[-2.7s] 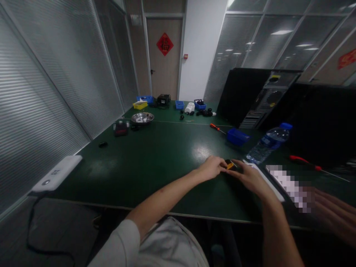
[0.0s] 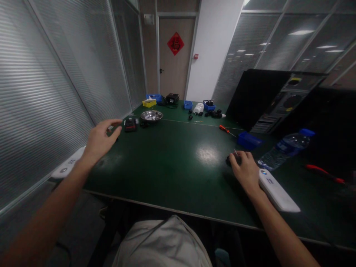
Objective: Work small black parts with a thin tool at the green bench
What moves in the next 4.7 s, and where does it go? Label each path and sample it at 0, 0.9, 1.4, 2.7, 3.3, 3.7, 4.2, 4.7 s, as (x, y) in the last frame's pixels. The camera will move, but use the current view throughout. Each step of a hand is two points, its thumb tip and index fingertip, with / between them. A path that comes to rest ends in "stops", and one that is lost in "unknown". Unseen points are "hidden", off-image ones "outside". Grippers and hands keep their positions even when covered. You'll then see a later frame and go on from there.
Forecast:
small black plastic part: (111, 131) (181, 164) (178, 166) (178, 167) (182, 166) (179, 165) (177, 162) (112, 139)
thin metal-tipped tool with dark handle: (238, 156) (194, 167) (195, 171) (191, 171) (192, 170) (194, 168) stops
left hand: (121, 129)/(118, 123) (187, 171)/(189, 164) (185, 170)/(186, 168) (185, 171)/(187, 169) (184, 164)/(186, 163) (184, 171)/(187, 165) (178, 165)/(180, 164) (114, 140)/(114, 138)
right hand: (232, 155)/(234, 153) (189, 167)/(189, 168) (192, 170)/(192, 172) (188, 171)/(188, 171) (188, 170)/(188, 170) (191, 167)/(191, 167) stops

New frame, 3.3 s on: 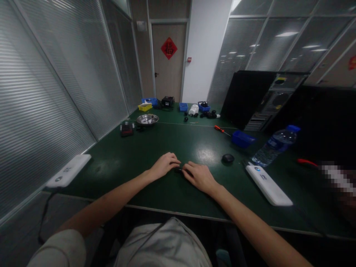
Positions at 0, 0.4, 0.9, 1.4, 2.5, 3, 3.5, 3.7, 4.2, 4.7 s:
small black plastic part: (178, 168) (175, 168) (173, 164) (108, 145) (109, 145) (109, 145) (153, 156) (167, 164) (175, 165) (175, 166)
left hand: (180, 166)/(182, 165) (180, 173)/(183, 166) (173, 167)/(176, 166) (109, 146)/(110, 144) (108, 146)/(109, 145) (111, 146)/(112, 144) (154, 158)/(156, 158) (169, 166)/(169, 165) (179, 170)/(181, 166) (178, 168)/(180, 167)

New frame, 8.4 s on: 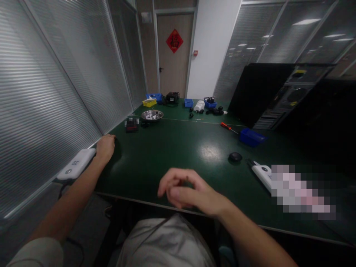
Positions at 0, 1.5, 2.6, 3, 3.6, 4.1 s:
small black plastic part: hidden (166, 154) (177, 162) stops
left hand: (115, 140)/(116, 140) (169, 155)/(170, 153) (182, 164)/(184, 163) stops
right hand: (170, 183)/(166, 185) (189, 162)/(188, 164) (189, 165)/(189, 166) (188, 166)/(188, 167) stops

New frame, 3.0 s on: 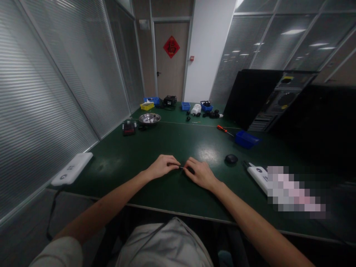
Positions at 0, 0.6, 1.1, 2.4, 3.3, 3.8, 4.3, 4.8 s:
small black plastic part: (175, 165) (175, 164) (175, 165) (176, 161) (109, 143) (110, 143) (110, 143) (137, 148)
left hand: (179, 168)/(182, 166) (179, 166)/(181, 165) (180, 168)/(183, 167) (177, 165)/(179, 163) (110, 143)/(112, 141) (110, 144)/(112, 143) (110, 144)/(110, 144) (140, 150)/(140, 150)

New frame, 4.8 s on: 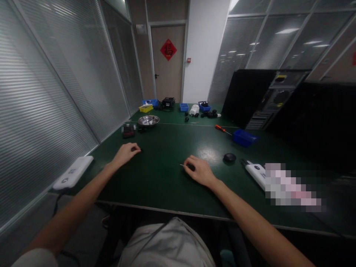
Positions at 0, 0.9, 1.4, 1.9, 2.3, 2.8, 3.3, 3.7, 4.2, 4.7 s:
small black plastic part: (137, 150) (173, 165) (173, 165) (174, 166) (173, 165) (175, 167) (172, 162) (115, 146) (109, 146) (110, 147)
left hand: (140, 152)/(139, 151) (177, 167)/(180, 166) (176, 167)/(180, 165) (177, 168)/(180, 166) (177, 166)/(179, 165) (174, 163)/(177, 160) (172, 164)/(175, 162) (118, 148)/(120, 145) (110, 146)/(111, 145) (110, 146)/(112, 145)

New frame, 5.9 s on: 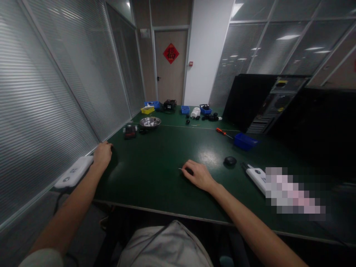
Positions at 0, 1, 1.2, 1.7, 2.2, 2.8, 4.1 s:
small black plastic part: (112, 148) (177, 167) (175, 166) (174, 167) (177, 168) (175, 166) (116, 145)
left hand: (111, 149)/(113, 148) (178, 171)/(182, 163) (178, 169)/(180, 166) (178, 169)/(181, 169) (178, 171)/(183, 168) (177, 166)/(180, 167) (118, 147)/(119, 146)

